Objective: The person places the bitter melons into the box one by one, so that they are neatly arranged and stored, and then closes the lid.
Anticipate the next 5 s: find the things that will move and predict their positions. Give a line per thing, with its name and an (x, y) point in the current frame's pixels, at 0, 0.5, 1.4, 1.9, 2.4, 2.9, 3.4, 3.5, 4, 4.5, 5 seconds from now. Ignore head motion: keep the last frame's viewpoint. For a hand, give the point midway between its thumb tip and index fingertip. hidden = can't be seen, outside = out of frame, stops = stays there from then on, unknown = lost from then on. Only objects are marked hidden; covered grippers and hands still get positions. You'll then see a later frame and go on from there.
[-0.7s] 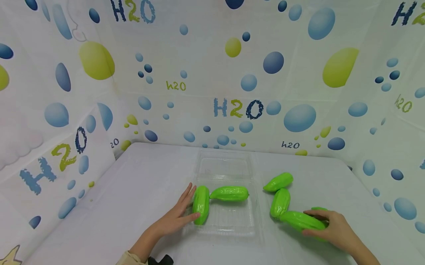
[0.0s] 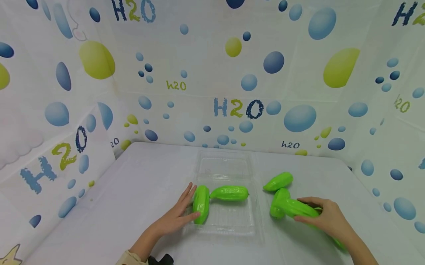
green bitter melon: (298, 209) (287, 200) (271, 194) (262, 193) (252, 194) (245, 194) (239, 195) (237, 195) (232, 198) (230, 199) (229, 201)
right hand: (290, 208) (282, 200) (264, 194) (255, 194) (245, 195) (239, 194) (233, 195) (232, 195) (227, 199) (224, 200) (223, 202)

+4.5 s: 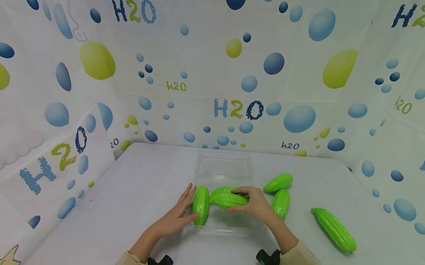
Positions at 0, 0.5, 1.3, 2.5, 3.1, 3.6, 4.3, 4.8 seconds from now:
green bitter melon: (230, 200) (229, 201) (228, 205) (229, 208) (229, 208) (233, 209) stops
right hand: (223, 201) (223, 203) (221, 206) (224, 209) (223, 206) (225, 195) (232, 186) (244, 183)

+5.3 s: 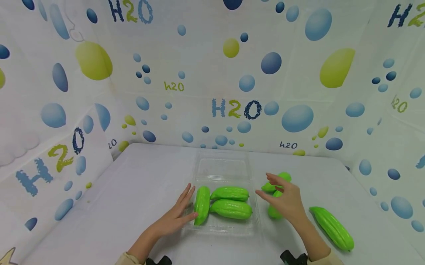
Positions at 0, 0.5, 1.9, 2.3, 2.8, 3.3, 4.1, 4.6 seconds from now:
right hand: (256, 183) (267, 183) (292, 188) (300, 191) (308, 191) (315, 194) (322, 201) (322, 205)

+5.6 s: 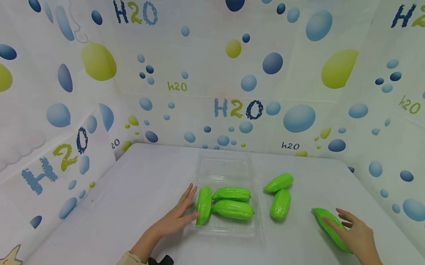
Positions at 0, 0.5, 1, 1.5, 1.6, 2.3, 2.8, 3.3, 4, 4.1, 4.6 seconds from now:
large green bitter melon: (334, 230) (334, 229) (333, 227) (333, 221) (332, 220) (325, 211) (317, 205) (309, 201) (298, 196) (297, 196) (289, 195)
right hand: (326, 213) (325, 219) (326, 221) (327, 213) (326, 212) (318, 205) (311, 200) (301, 194) (291, 190) (290, 190) (283, 189)

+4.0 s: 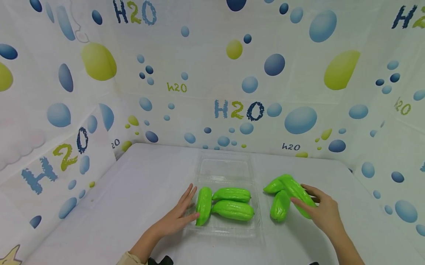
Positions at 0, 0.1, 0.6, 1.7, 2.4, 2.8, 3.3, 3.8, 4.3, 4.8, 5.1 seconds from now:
large green bitter melon: (299, 197) (297, 197) (290, 196) (270, 194) (259, 194) (252, 195) (245, 198) (237, 205) (231, 214) (232, 217) (233, 219)
right hand: (292, 191) (290, 191) (283, 190) (262, 189) (250, 190) (244, 191) (238, 196) (230, 204) (224, 213) (225, 217) (225, 218)

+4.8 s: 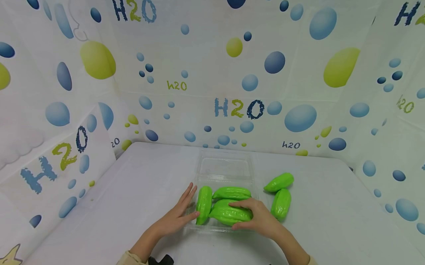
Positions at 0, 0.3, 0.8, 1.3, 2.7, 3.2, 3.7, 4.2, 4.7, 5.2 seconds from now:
right hand: (225, 216) (225, 217) (225, 217) (225, 215) (237, 199) (244, 194) (252, 191) (261, 190) (267, 190) (270, 192)

